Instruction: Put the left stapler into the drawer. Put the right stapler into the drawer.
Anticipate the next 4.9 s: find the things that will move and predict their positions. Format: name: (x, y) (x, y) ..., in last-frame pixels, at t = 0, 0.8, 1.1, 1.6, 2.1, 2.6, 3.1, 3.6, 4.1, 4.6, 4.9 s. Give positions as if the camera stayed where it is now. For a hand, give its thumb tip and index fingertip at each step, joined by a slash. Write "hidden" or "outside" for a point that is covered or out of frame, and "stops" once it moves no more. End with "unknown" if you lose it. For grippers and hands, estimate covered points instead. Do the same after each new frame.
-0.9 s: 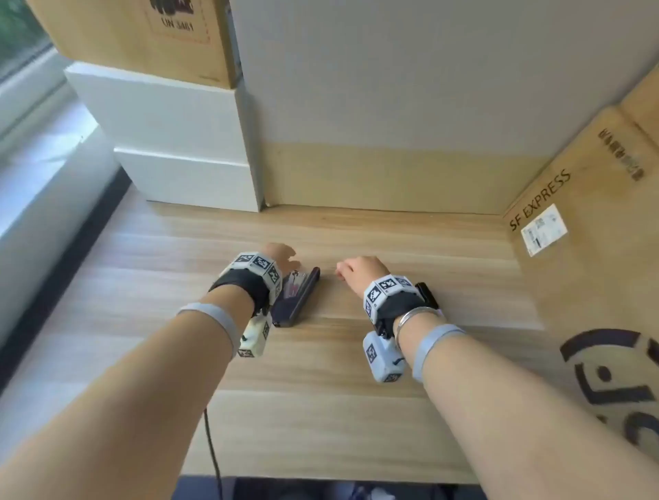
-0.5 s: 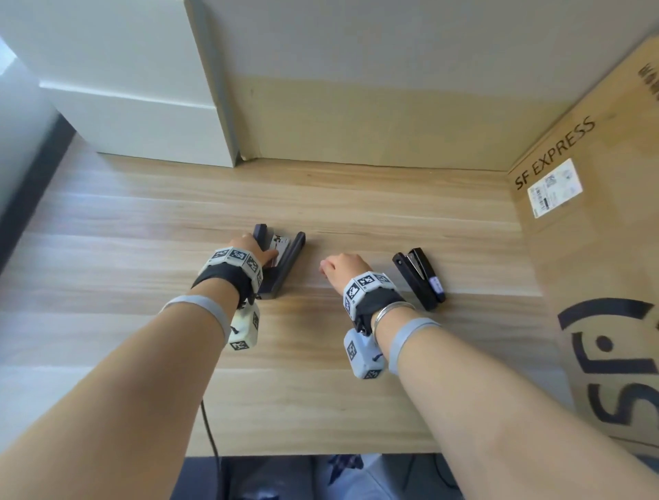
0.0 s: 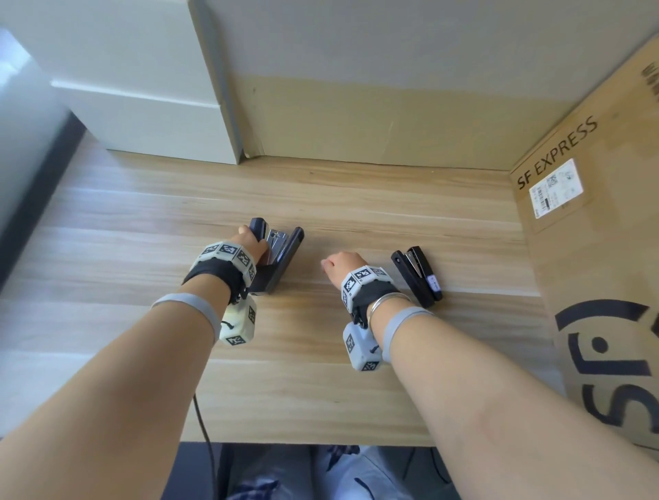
large black stapler: (274, 258) (167, 351) (70, 462) outside (106, 473) (124, 460) (124, 475) stops
small black stapler: (417, 275) (417, 275) (417, 275) (417, 275) (417, 275) (417, 275) (417, 275) (417, 275) (409, 265) (384, 271) (290, 304)
left hand: (261, 241)/(245, 241) (167, 338)/(148, 330) (64, 452)/(54, 424) outside (113, 485)/(83, 485) (130, 477)/(102, 472) (88, 488)/(77, 486) (175, 364)/(169, 358) (276, 307)/(274, 304) (253, 317)/(254, 312) (200, 345)/(200, 340)
right hand: (328, 259)/(330, 276) (255, 313)/(262, 314) (205, 351)/(197, 335) (178, 370)/(165, 338) (178, 375)/(167, 339) (175, 377)/(167, 340) (175, 377)/(164, 343) (266, 323)/(259, 301) (411, 286)/(414, 259) (380, 294)/(404, 272) (291, 335)/(306, 295)

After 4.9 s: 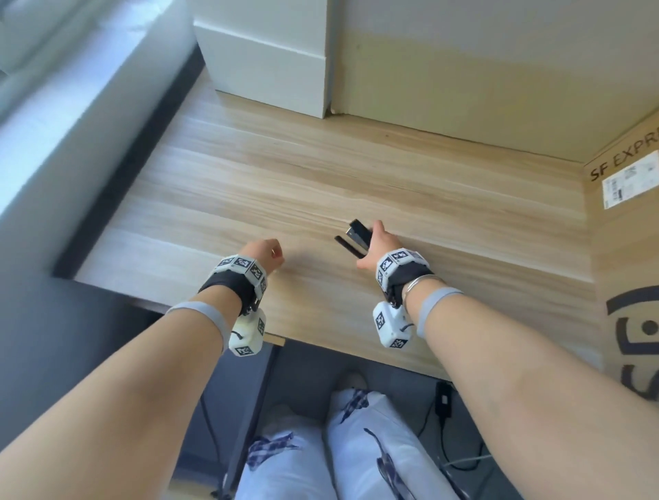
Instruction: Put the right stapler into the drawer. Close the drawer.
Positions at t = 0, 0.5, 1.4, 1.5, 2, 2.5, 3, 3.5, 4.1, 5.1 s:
small black stapler: (357, 240) (206, 317) (223, 370) (224, 369) (226, 370) (224, 374) (224, 374) (224, 374) hidden hidden
gray drawer with wooden front: (227, 407) (227, 407) (227, 407) (227, 407) (227, 407) (227, 407) (227, 407) (208, 390) (222, 346) (220, 322)
left hand: (279, 257)/(277, 255) (156, 324)/(159, 322) (169, 366)/(170, 371) (172, 365)/(171, 371) (170, 377)/(178, 378) (147, 386)/(156, 385) (122, 464)/(119, 468) outside (184, 390)/(180, 410) (222, 323)/(202, 323)
right hand: (357, 263)/(373, 234) (197, 355)/(214, 312) (215, 372)/(238, 360) (213, 373)/(238, 363) (216, 374)/(240, 367) (193, 330)/(192, 337) (274, 281)/(268, 263) (282, 282)/(274, 257) (283, 284)/(274, 258) (279, 287)/(272, 259)

